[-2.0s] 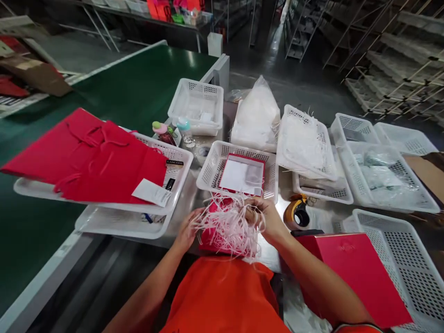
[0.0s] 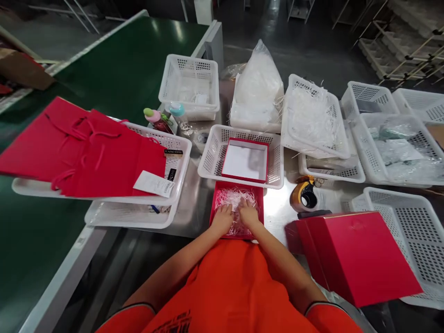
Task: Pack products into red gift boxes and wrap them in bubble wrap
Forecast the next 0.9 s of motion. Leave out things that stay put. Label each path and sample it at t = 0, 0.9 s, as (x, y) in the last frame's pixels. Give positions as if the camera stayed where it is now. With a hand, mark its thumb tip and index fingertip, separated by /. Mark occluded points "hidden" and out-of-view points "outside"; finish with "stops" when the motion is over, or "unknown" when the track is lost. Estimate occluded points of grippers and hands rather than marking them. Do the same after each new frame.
red gift box base: (237, 212) (218, 212)
left hand: (229, 220)/(233, 213) (174, 171)/(179, 168)
right hand: (244, 210)/(239, 204) (257, 216)/(247, 212)

